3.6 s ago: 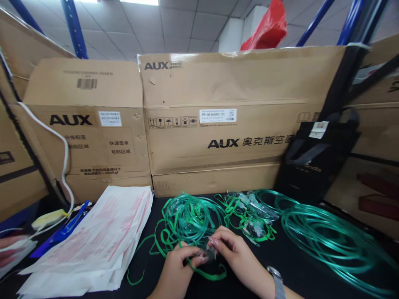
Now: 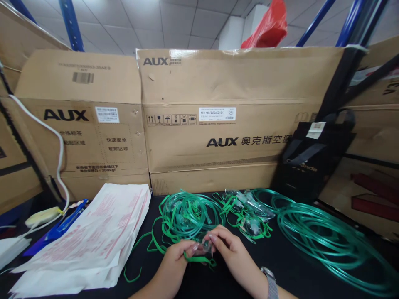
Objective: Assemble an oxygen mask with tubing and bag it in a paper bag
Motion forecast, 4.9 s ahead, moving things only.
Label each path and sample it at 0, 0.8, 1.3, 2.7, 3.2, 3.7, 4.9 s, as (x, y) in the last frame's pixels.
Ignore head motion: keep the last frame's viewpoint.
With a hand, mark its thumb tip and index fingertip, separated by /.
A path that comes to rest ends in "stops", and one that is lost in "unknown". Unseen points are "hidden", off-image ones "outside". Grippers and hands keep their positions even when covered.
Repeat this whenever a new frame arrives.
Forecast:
clear oxygen mask: (204, 248) (208, 247) (201, 233) (198, 234) (197, 237) (93, 251) (200, 254)
green elastic strap: (198, 260) (202, 267) (190, 247) (185, 243) (185, 246) (63, 251) (180, 245)
metal nose clip: hidden hidden (207, 263) (205, 255) hidden hidden hidden
left hand: (200, 244)/(208, 249) (203, 259)/(205, 241) (191, 240)/(194, 239) (189, 233)/(188, 234) (189, 236)/(191, 239) (74, 241)/(75, 216) (180, 236)/(191, 236)
right hand: (209, 232)/(205, 242) (209, 232)/(213, 237) (218, 224)/(214, 220) (214, 256)/(207, 254) (212, 251)/(211, 259) (208, 249)/(209, 257) (201, 274)/(192, 242)

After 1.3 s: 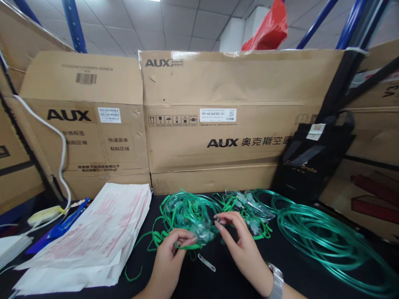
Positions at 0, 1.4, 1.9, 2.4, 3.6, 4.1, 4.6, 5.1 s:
clear oxygen mask: (201, 233) (198, 234) (197, 237) (95, 250) (200, 254) (236, 197) (212, 241) (203, 246)
green elastic strap: (190, 247) (185, 243) (186, 246) (66, 249) (180, 244) (185, 244) (187, 252) (190, 264)
metal nose clip: (206, 262) (205, 255) hidden hidden hidden hidden hidden hidden
left hand: (191, 240)/(194, 239) (189, 233)/(188, 234) (190, 236)/(191, 239) (76, 240)/(77, 215) (180, 236)/(191, 236) (181, 236)/(190, 234) (188, 240)/(189, 228) (197, 249)/(194, 267)
right hand: (218, 224)/(214, 221) (213, 256)/(207, 254) (212, 252)/(211, 259) (208, 249)/(208, 257) (201, 274)/(192, 242) (242, 196)/(235, 193) (214, 229)/(204, 227) (205, 256)/(196, 236)

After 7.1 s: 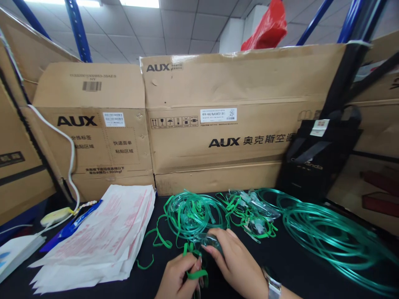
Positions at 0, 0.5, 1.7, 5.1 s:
clear oxygen mask: (208, 242) (214, 235) (215, 232) (252, 199)
green elastic strap: (196, 274) (196, 271) (194, 270) (189, 256)
left hand: (200, 261)/(198, 286) (201, 257)/(200, 281) (199, 255)/(199, 281) (209, 280)/(209, 269)
right hand: (208, 246)/(205, 240) (213, 236)/(211, 232) (216, 233)/(211, 226) (249, 196)/(252, 191)

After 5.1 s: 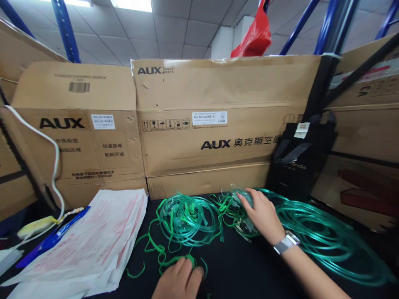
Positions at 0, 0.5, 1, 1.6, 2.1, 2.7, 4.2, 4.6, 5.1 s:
green elastic strap: (182, 259) (191, 256) (201, 253) (227, 207) hidden hidden hidden hidden hidden
coil of green tubing: (188, 218) (188, 218) (188, 218) (188, 218) (188, 218) (193, 215) (193, 176) (205, 165) (213, 151)
clear oxygen mask with green strap: hidden hidden hidden hidden hidden hidden (188, 216) (183, 225) (189, 231)
right hand: (240, 196)/(243, 191) (222, 222)/(215, 214) (210, 262)/(217, 260) (233, 206)/(233, 190) (204, 234)/(193, 226) (208, 219)/(203, 217) (206, 157)/(204, 166) (227, 144)/(224, 152) (249, 130)/(245, 142)

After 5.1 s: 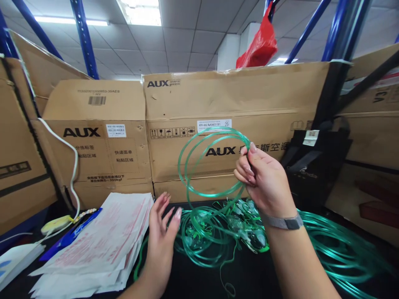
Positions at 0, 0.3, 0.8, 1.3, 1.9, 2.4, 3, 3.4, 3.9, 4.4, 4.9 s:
coil of green tubing: (214, 163) (202, 162) (172, 175) (163, 190) (318, 189) (331, 241) (330, 243) hidden hidden hidden hidden
coil of green tubing: (206, 233) (206, 233) (206, 233) (206, 233) (206, 233) (206, 233) (201, 231) (207, 176) (206, 170) (182, 192) (156, 214)
clear oxygen mask with green strap: (192, 238) hidden hidden hidden hidden hidden hidden (186, 219) (181, 216) (176, 210) (169, 201)
left hand: (176, 213)/(171, 199) (170, 189)/(172, 189) (134, 180)/(151, 179) (140, 188)/(142, 187) (220, 238)/(219, 220) (202, 250)/(205, 226) (189, 256)/(191, 230) (186, 250)/(179, 222) (189, 213)/(183, 200) (177, 192)/(184, 192) (161, 185)/(177, 187)
right hand: (248, 144)/(245, 154) (235, 154)/(228, 163) (203, 170)/(196, 177) (189, 184)/(178, 200) (355, 185)/(352, 195) (355, 229)/(358, 221) (210, 236)/(207, 238) (217, 167)/(214, 173) (225, 164)/(221, 167) (197, 187)/(198, 194) (181, 200)/(186, 207)

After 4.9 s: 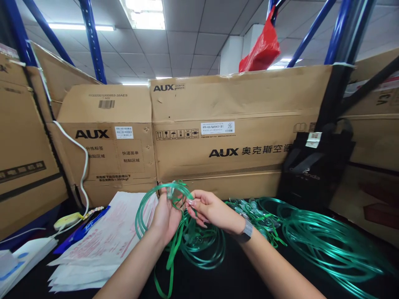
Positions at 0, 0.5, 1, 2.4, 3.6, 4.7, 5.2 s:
coil of green tubing: (163, 211) (193, 179) (191, 177) (239, 151) (228, 149) (166, 183) (188, 192)
clear oxygen mask with green strap: (175, 199) (182, 222) (182, 222) (191, 228) hidden (171, 231) hidden
left hand: (167, 184)/(182, 186) (171, 182)/(168, 173) (182, 189)/(183, 189) (201, 211)/(199, 221) (208, 221)/(202, 200) (144, 175)/(141, 187) (166, 189)/(171, 206)
right hand: (187, 198)/(192, 205) (208, 182)/(211, 180) (211, 175)/(212, 177) (257, 156)/(257, 157) (246, 159)/(247, 162) (188, 192)/(189, 193) (206, 183)/(208, 185)

